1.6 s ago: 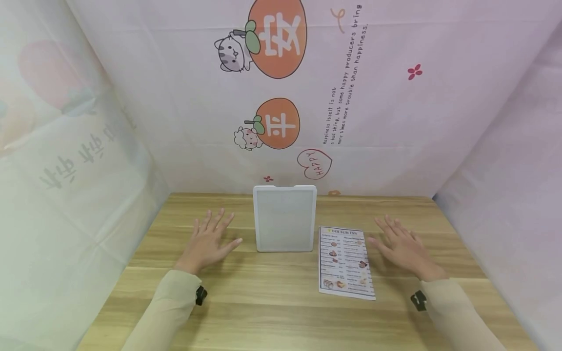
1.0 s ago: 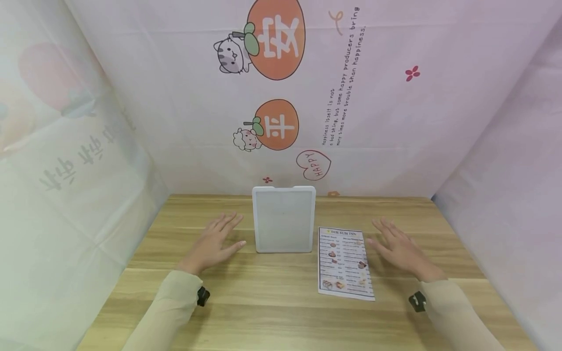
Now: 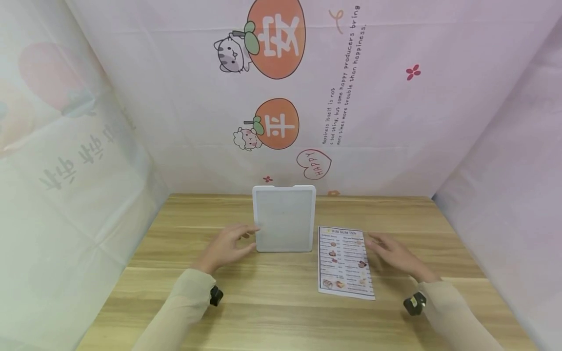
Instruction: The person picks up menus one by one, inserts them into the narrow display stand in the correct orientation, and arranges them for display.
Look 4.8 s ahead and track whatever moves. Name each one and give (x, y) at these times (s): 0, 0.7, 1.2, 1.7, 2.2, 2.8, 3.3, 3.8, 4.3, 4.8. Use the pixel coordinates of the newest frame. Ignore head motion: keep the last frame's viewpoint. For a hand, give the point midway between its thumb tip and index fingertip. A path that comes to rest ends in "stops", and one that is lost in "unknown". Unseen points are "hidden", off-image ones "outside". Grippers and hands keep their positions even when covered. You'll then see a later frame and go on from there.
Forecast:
left hand: (263, 238) (286, 242) (302, 244) (314, 248) (319, 253) (322, 254) (324, 252) (326, 253) (327, 252) (330, 250)
right hand: (374, 237) (377, 243) (377, 245) (380, 245) (378, 246) (375, 249) stops

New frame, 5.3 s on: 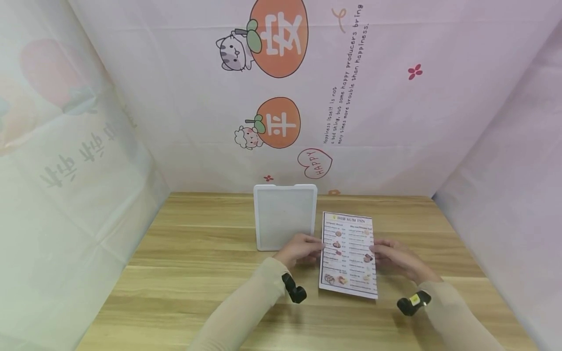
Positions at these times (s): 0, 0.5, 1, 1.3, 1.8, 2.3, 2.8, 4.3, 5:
printed dim sum menu sheet: (348, 253) (347, 243) (344, 235) (342, 230) (337, 222) (329, 210) (321, 199) (299, 163) (296, 146)
left hand: (331, 245) (330, 239) (326, 230) (324, 226) (318, 218) (310, 207) (302, 197) (278, 163) (273, 149)
right hand: (375, 247) (375, 240) (373, 236) (371, 231) (368, 221) (360, 209) (352, 197) (331, 161) (329, 143)

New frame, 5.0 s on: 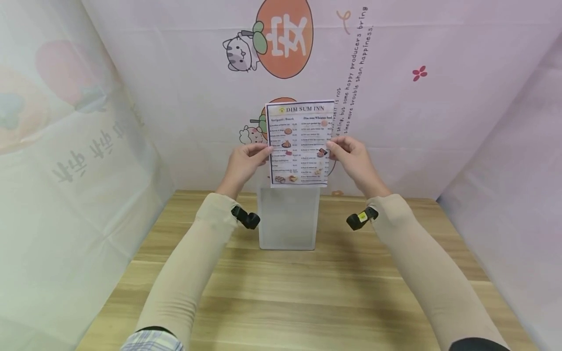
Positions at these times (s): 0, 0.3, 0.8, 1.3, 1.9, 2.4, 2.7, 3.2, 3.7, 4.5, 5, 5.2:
printed dim sum menu sheet: (299, 145) (296, 142) (293, 143) (290, 144) (289, 148) (290, 154) (290, 156) (289, 160) (290, 164) (289, 172) (289, 177) (289, 178)
left hand: (277, 148) (274, 144) (271, 146) (269, 147) (269, 150) (270, 155) (269, 158) (269, 162) (270, 166) (269, 175) (270, 179) (270, 180)
right hand: (332, 144) (329, 140) (325, 141) (322, 142) (321, 146) (321, 152) (321, 155) (320, 159) (320, 163) (319, 172) (319, 176) (319, 177)

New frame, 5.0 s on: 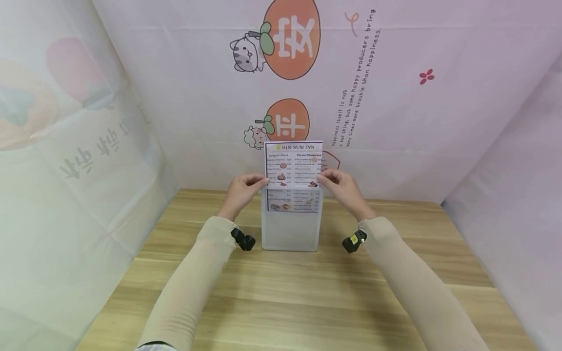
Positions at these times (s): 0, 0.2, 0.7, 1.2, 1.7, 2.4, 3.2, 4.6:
printed dim sum menu sheet: (293, 178) (293, 179) (292, 182) (292, 182) (291, 182) (292, 183) (291, 187) (291, 192)

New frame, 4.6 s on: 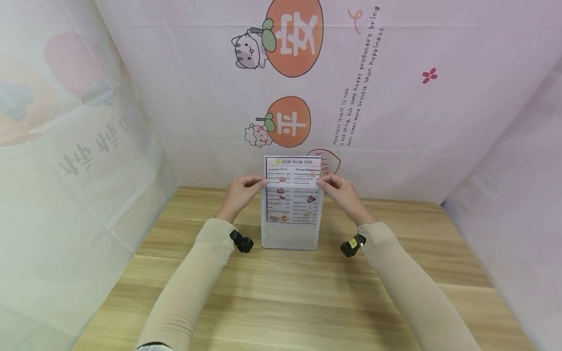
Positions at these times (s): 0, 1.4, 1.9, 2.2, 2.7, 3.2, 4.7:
right hand: (323, 182) (325, 170) (324, 173) (324, 175) (324, 179) (324, 182) (325, 174)

